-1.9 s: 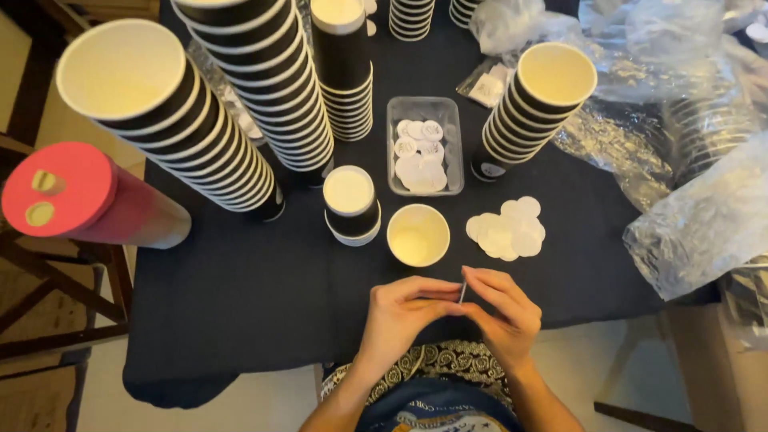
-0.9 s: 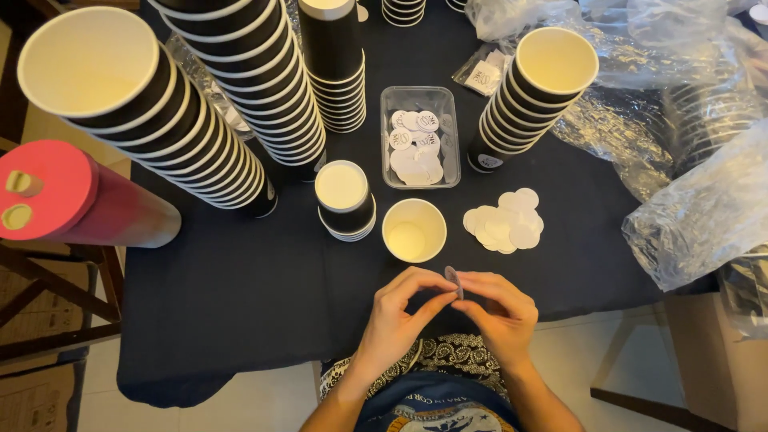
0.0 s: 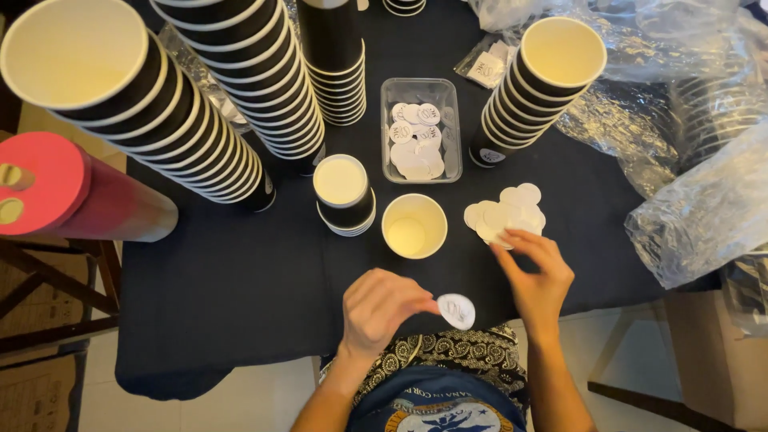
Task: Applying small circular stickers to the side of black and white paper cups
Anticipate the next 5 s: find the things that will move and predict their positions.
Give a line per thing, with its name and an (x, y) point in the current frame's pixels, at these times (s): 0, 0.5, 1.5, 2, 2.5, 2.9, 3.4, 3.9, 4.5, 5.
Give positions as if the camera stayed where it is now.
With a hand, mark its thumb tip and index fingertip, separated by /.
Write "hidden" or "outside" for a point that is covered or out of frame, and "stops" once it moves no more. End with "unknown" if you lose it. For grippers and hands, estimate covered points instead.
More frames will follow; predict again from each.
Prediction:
black paper cup: (414, 227) (414, 227) (414, 230) (426, 247) (429, 252) (438, 258) (433, 248) (425, 255) stops
round white logo sticker: (456, 311) (447, 320) (468, 279) (477, 312) (459, 326) (470, 313) (467, 360) (453, 286) (437, 269) (435, 268)
left hand: (442, 304)/(427, 297) (439, 304)/(420, 304) (441, 252)/(387, 195) (405, 229)/(425, 220) (441, 267)/(420, 224) (446, 303)/(426, 228) (434, 266)/(440, 233) (422, 253)/(421, 226) (415, 264)/(418, 217) (414, 265)/(418, 218)
right hand: (495, 246)/(502, 239) (441, 316)/(440, 308) (478, 281)/(486, 275) (489, 311)/(492, 307) (470, 315)/(471, 314) (482, 302)/(480, 302) (473, 352)/(475, 350) (467, 282)/(468, 276) (451, 265)/(453, 260) (447, 264)/(450, 259)

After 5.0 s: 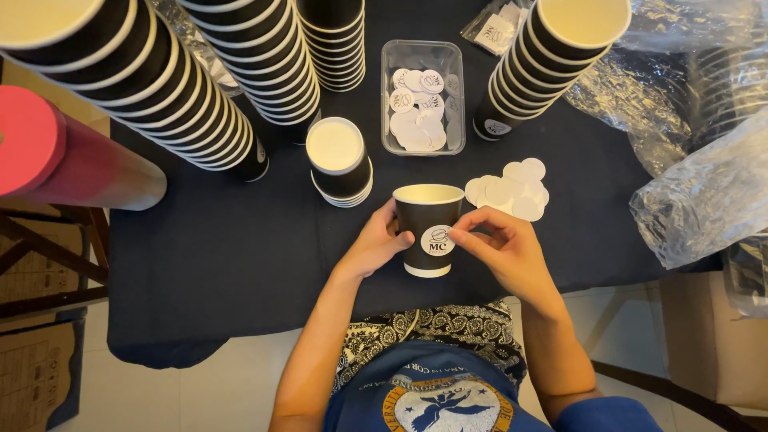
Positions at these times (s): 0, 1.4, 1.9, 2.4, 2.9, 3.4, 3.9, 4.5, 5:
black paper cup: (428, 228) (434, 238) (432, 242) (434, 241) (489, 208) outside (600, 3) stops
black paper cup: hidden hidden hidden hidden hidden hidden (433, 220) (516, 210) (434, 234)
short stack of black paper cups: (340, 162) (340, 162) (340, 162) (340, 162) (340, 162) (352, 162) (408, 222) (387, 196) (337, 169)
round white logo sticker: (438, 240) (444, 253) (437, 261) (439, 256) hidden hidden hidden hidden hidden
left hand: (417, 237)/(420, 190) (425, 264)/(427, 200) (423, 268)/(428, 201) (435, 246)/(430, 208) (408, 229)/(384, 206) (382, 186)/(324, 152) (436, 252)/(401, 190) (408, 227)/(364, 176) (430, 290)/(376, 205)
right hand: (451, 236)/(455, 232) (425, 246)/(453, 187) (435, 255)/(448, 189) (456, 243)/(456, 193) (475, 237)/(530, 162) outside (406, 269)/(463, 167) (554, 228)/(540, 162) (471, 191)/(429, 199)

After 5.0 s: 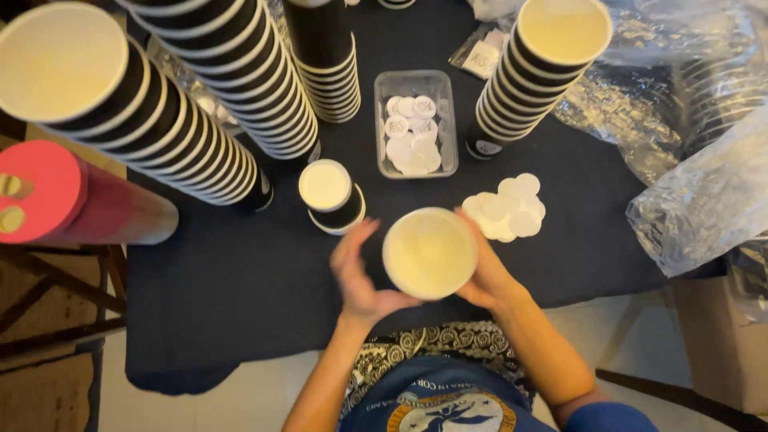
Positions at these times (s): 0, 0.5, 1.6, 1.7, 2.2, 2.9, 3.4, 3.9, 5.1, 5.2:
black paper cup: (431, 253) (409, 216) (407, 209) stops
round white logo sticker: hidden hidden (443, 239) (438, 259) (452, 277) (447, 260) (455, 297) (456, 301) (433, 259) (431, 260)
left hand: (429, 309)/(373, 228) (440, 249)/(381, 197) (423, 275)/(416, 247) (438, 280)/(429, 244) (437, 280)/(446, 263) (433, 275)/(436, 262) (456, 314)/(448, 291) (456, 309)/(451, 298) (421, 267)/(410, 240) (419, 268)/(398, 236)
right hand: (464, 210)/(424, 219) (406, 172)/(404, 141) (471, 253)/(462, 251) (454, 279)/(451, 276) (461, 280)/(461, 267) (441, 281)/(457, 253) (448, 318)/(457, 288) (454, 327)/(457, 290) (433, 275)/(440, 271) (434, 278)/(439, 272)

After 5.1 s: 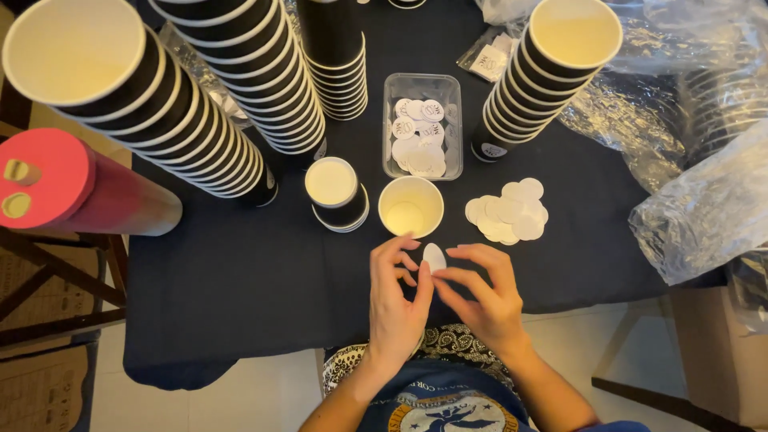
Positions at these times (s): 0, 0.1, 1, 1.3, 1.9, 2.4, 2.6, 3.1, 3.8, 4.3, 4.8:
black paper cup: (410, 208) (410, 208) (410, 208) (410, 208) (418, 222) (421, 239) (416, 258) (418, 260) (426, 249) stops
round white logo sticker: (434, 258) (433, 259) (452, 261) (457, 266) (462, 290) (437, 317) (445, 318) (449, 341) (451, 285) (429, 274) (431, 269)
left hand: (423, 266)/(413, 239) (421, 267)/(401, 234) (432, 269)/(428, 263) (436, 272)/(432, 259) (443, 247)/(390, 191) (429, 266)/(399, 218) (444, 295)/(409, 231) (411, 269)/(408, 260) (413, 245)/(409, 211) (402, 234)/(412, 217) (405, 234)/(415, 218)
right hand: (434, 275)/(441, 271) (435, 277)/(440, 272) (470, 267)/(479, 251) (476, 264)/(479, 262) (477, 291)/(480, 291) (452, 309)/(455, 310) (461, 310)/(462, 313) (464, 332)/(467, 333) (469, 289)/(471, 295) (448, 276)/(450, 275) (448, 272)/(451, 266)

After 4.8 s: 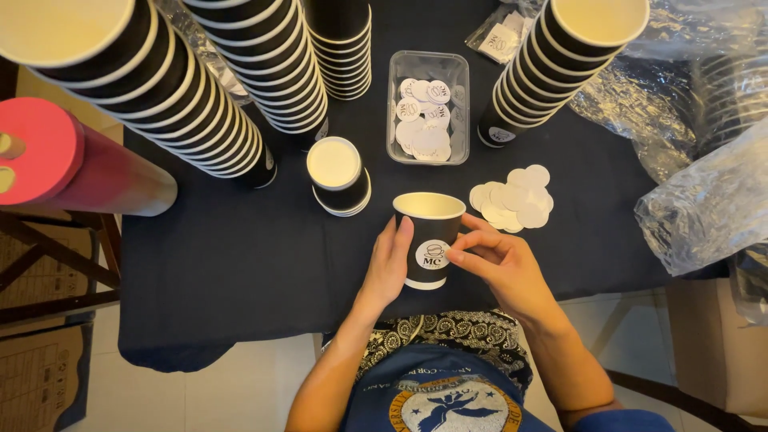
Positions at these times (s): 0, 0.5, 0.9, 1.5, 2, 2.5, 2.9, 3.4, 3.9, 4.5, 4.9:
black paper cup: (428, 239) (431, 240) (434, 240) (448, 246) (454, 265) (453, 264) (453, 229) (657, 107) (640, 68) (614, 9) (614, 9)
short stack of black paper cups: (338, 176) (338, 176) (338, 176) (338, 176) (338, 176) (338, 176) (338, 176) (338, 176) (342, 170) (356, 194) (405, 238)
round white logo sticker: (433, 254) (438, 257) (441, 258) hidden hidden hidden (462, 259) hidden hidden hidden hidden
left hand: (409, 218)/(419, 203) (412, 223)/(421, 210) (410, 228)/(416, 208) (427, 283)/(430, 216) (429, 281)/(442, 256) (430, 276)/(430, 241) (446, 262)/(423, 211) (389, 216)/(343, 190) (376, 190)/(320, 160) (388, 212)/(337, 179) (427, 241)/(390, 206)
right hand: (451, 258)/(454, 252) (443, 262)/(458, 253) (413, 284)/(477, 185) (440, 284)/(459, 209) (456, 278)/(469, 248) (457, 276)/(467, 233) (454, 269)/(466, 198) (578, 151)/(737, 106) unknown

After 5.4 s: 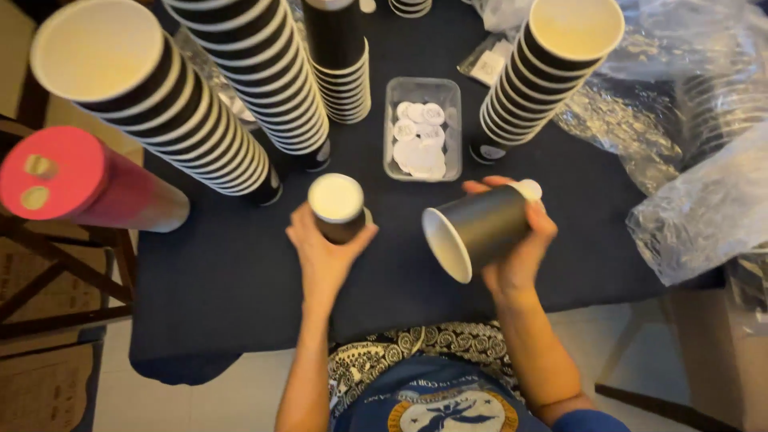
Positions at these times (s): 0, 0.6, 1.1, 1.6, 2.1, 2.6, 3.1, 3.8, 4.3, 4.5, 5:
black paper cup: (482, 228) (386, 234) (404, 212) stops
round white logo sticker: hidden hidden hidden (458, 254) (448, 275) (454, 280) (439, 282) (438, 290) (436, 296) (437, 298) (456, 278)
left hand: (374, 232)/(319, 200) (426, 267)/(374, 225) (430, 240)/(382, 195) (445, 286)/(431, 261) (441, 276)/(436, 268) (446, 291)/(447, 284) (438, 288)/(435, 281) (440, 295)/(436, 285) (445, 305)/(436, 293) (444, 302)/(436, 294) (441, 285)/(439, 283)
right hand: (531, 206)/(492, 181) (421, 211)/(408, 216) (419, 165)/(419, 150) (465, 260)/(458, 254) (438, 301)/(453, 262) (446, 285)/(450, 266) (439, 297)/(442, 282) (441, 307)/(442, 290) (442, 318)/(442, 298) (441, 320)/(441, 297) (490, 244)/(493, 248)

